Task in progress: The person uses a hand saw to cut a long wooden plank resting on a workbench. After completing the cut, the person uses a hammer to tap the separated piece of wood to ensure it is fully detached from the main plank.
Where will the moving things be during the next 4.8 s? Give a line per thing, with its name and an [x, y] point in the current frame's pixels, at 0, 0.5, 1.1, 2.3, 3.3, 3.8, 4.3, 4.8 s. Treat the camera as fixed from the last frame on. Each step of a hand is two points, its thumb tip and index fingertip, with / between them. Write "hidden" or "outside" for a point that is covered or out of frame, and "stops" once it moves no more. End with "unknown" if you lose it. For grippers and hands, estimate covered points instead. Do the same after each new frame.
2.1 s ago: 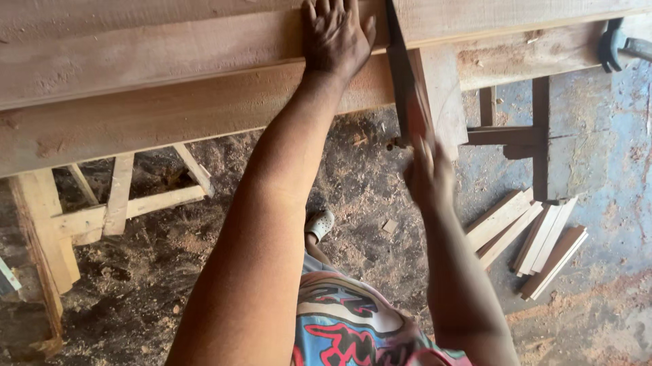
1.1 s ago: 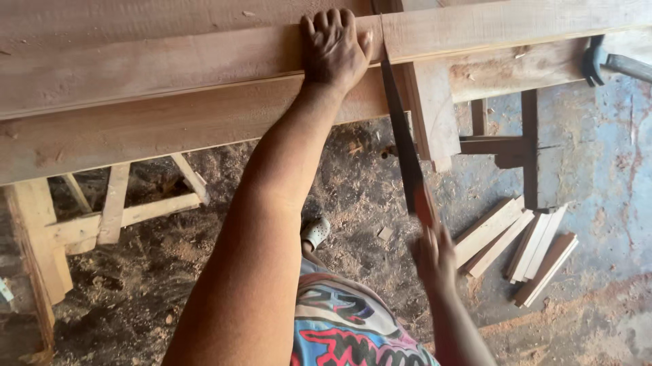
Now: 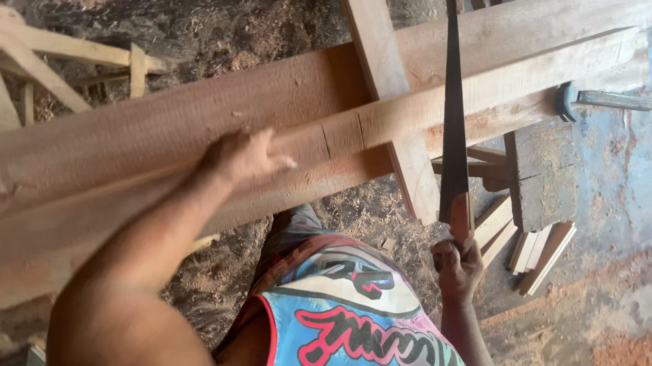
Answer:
hand saw with orange handle: [454, 142] [453, 143] [494, 146] [365, 196] [214, 283] [172, 232] [227, 210] [257, 226]
long grooved wooden plank: [341, 137] [329, 164] [260, 66] [260, 66] [260, 66] [260, 66] [238, 74] [249, 100]
left hand: [292, 168]/[269, 134] [284, 205]/[272, 172] [314, 212]/[291, 189] [340, 322]/[316, 307] outside [73, 341]/outside [20, 175]/outside [34, 181]/[3, 118]
right hand: [447, 243]/[446, 244] [436, 247]/[441, 237] [496, 221]/[503, 223] [448, 262]/[444, 253] [282, 332]/[286, 323] [239, 308]/[248, 307] [249, 332]/[253, 323] [233, 349]/[247, 330]

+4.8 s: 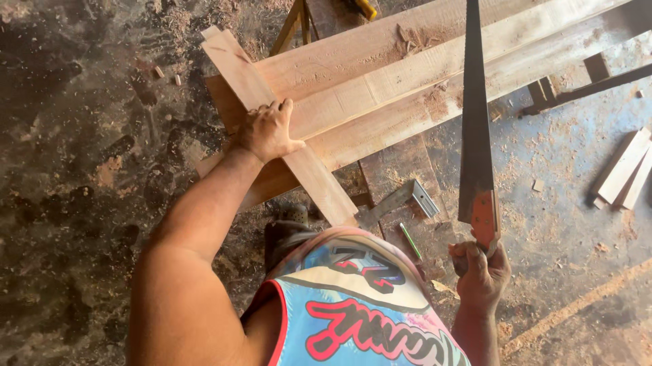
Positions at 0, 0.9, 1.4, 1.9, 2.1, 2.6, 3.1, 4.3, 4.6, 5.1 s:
hand saw with orange handle: [476, 142] [414, 150] [445, 150] [370, 163] [322, 152] [311, 152] [328, 175] [326, 142] [299, 112] [339, 171]
long grooved wooden plank: [438, 66] [415, 108] [417, 100] [392, 108] [382, 111] [376, 78] [364, 71] [358, 79] [359, 87] [349, 74]
short wooden board with tenon ends: [280, 132] [280, 132] [311, 116] [292, 118] stops
left hand: [302, 145]/[288, 103] [263, 137]/[237, 124] [299, 107]/[287, 98] [277, 159]/[264, 140] [278, 156]/[264, 140] [270, 101]/[267, 118] [265, 90]/[262, 104] [275, 95]/[276, 106] [284, 110]/[273, 100] [281, 126]/[261, 85]
right hand: [473, 246]/[475, 235] [444, 241]/[439, 240] [453, 252]/[448, 256] [413, 257]/[410, 247] [381, 251]/[382, 229] [354, 226]/[357, 206] [379, 263]/[379, 245] [369, 217]/[367, 211] [332, 164]/[336, 158] [382, 263]/[388, 243]

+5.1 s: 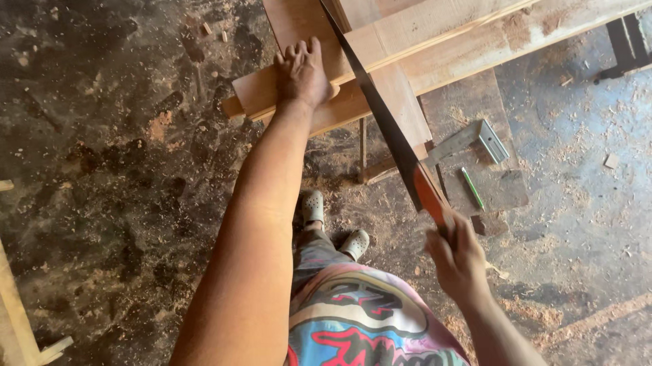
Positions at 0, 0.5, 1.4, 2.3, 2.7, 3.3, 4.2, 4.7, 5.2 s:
hand saw with orange handle: [392, 134] [381, 105] [369, 58] [398, 154] [386, 134] [392, 143] [363, 55] [359, 58] [375, 56]
long grooved wooden plank: [407, 30] [412, 34] [408, 34] [405, 33] [414, 35] [418, 34] [415, 33] [411, 35] [421, 35]
left hand: [326, 86]/[309, 40] [327, 83]/[315, 35] [335, 81]/[321, 40] [334, 89]/[314, 45] [333, 87]/[318, 44] [333, 87]/[319, 45] [333, 88]/[320, 43] [336, 92]/[316, 41] [342, 85]/[330, 40]
right hand: [433, 234]/[440, 214] [411, 193]/[421, 177] [392, 138]/[399, 138] [425, 234]/[435, 218] [410, 222]/[422, 213] [423, 242]/[432, 222] [389, 141]/[397, 143] [384, 137]/[391, 134] [396, 140]/[404, 140]

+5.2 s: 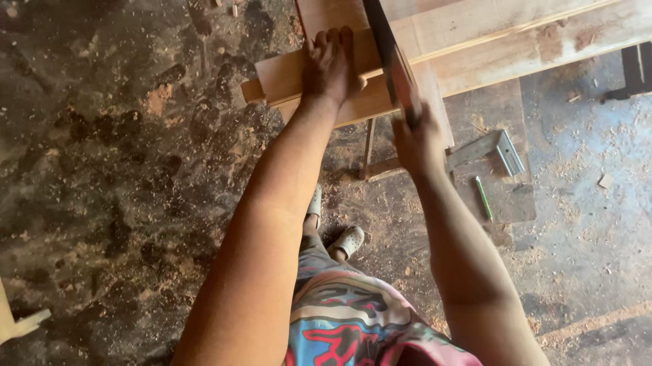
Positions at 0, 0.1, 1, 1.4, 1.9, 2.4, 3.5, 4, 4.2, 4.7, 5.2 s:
hand saw with orange handle: [387, 49] [383, 43] [396, 105] [406, 159] [400, 140] [396, 126] [401, 135] [394, 112] [407, 139] [414, 165] [410, 167]
left hand: [351, 77]/[342, 30] [352, 79]/[342, 29] [342, 71]/[334, 30] [342, 83]/[328, 38] [333, 69]/[327, 33] [340, 79]/[334, 40] [345, 81]/[332, 35] [340, 61]/[331, 29] [337, 70]/[335, 35] [344, 81]/[335, 39] [338, 84]/[329, 43]
right hand: [403, 134]/[411, 135] [399, 123]/[407, 121] [420, 189]/[430, 174] [430, 249]/[440, 234] [428, 234]/[438, 222] [421, 220]/[440, 203] [427, 223]/[437, 211] [419, 199]/[431, 189] [431, 225]/[443, 212] [442, 239]/[454, 226] [436, 252]/[444, 245]

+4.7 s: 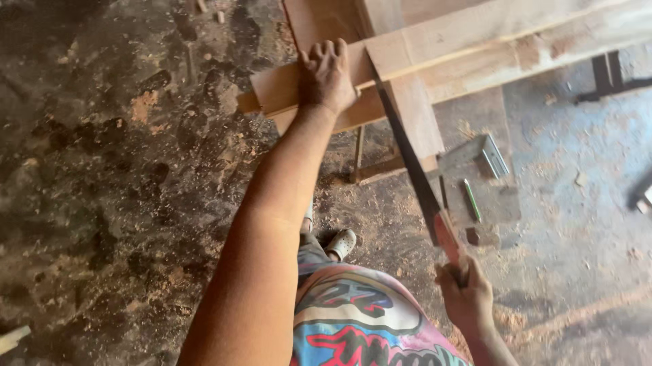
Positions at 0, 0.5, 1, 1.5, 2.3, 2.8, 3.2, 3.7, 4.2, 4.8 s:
hand saw with orange handle: [415, 173] [410, 174] [409, 155] [401, 129] [404, 103] [405, 137] [406, 149] [404, 136] [400, 115] [405, 143]
long grooved wooden plank: [443, 39] [441, 43] [444, 33] [453, 38] [446, 32] [443, 37] [447, 26] [457, 34] [457, 35] [445, 27]
left hand: [345, 84]/[338, 42] [339, 88]/[332, 46] [340, 75]/[336, 32] [342, 77]/[340, 38] [347, 61]/[343, 27] [341, 80]/[336, 38] [334, 72]/[331, 32] [340, 74]/[340, 33] [341, 69]/[343, 31] [336, 70]/[333, 27]
right hand: [440, 248]/[452, 235] [434, 261]/[443, 254] [432, 242]/[443, 228] [426, 224]/[434, 218] [428, 187]/[440, 172] [430, 226]/[442, 207] [430, 239]/[439, 229] [430, 228]/[440, 213] [426, 197]/[441, 182] [427, 230]/[443, 214]

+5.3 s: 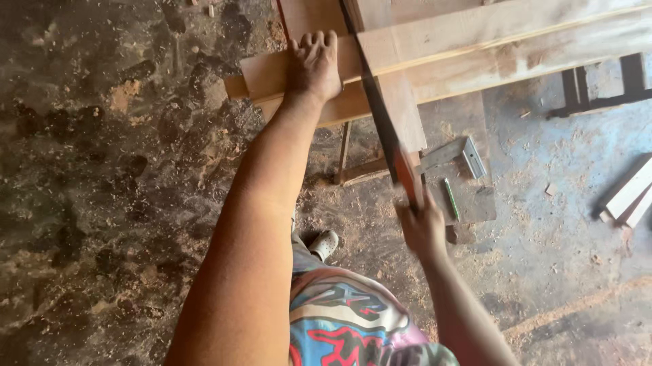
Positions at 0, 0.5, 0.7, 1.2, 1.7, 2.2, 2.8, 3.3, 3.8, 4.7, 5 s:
hand saw with orange handle: [382, 120] [380, 98] [400, 172] [398, 170] [389, 153] [385, 100] [473, 112] [505, 133] [504, 132] [414, 86] [402, 76]
long grooved wooden plank: [438, 39] [436, 31] [433, 34] [437, 37] [435, 34] [440, 32] [448, 64] [448, 76] [446, 71] [455, 51] [442, 36]
left hand: [329, 72]/[328, 30] [329, 66]/[331, 27] [331, 79]/[326, 29] [329, 80]/[325, 32] [325, 75]/[322, 28] [324, 67]/[321, 27] [321, 111]/[301, 88] [321, 138]/[314, 102] [320, 135]/[316, 100] [342, 95]/[326, 52] [345, 27]/[341, 34]
right hand: [403, 200]/[411, 199] [397, 183]/[404, 175] [417, 247]/[428, 235] [417, 250]/[427, 234] [408, 239]/[416, 232] [401, 190]/[407, 181] [470, 206]/[467, 207] [467, 234]/[462, 233] [472, 233]/[470, 232] [442, 194]/[442, 181] [432, 162]/[431, 149]

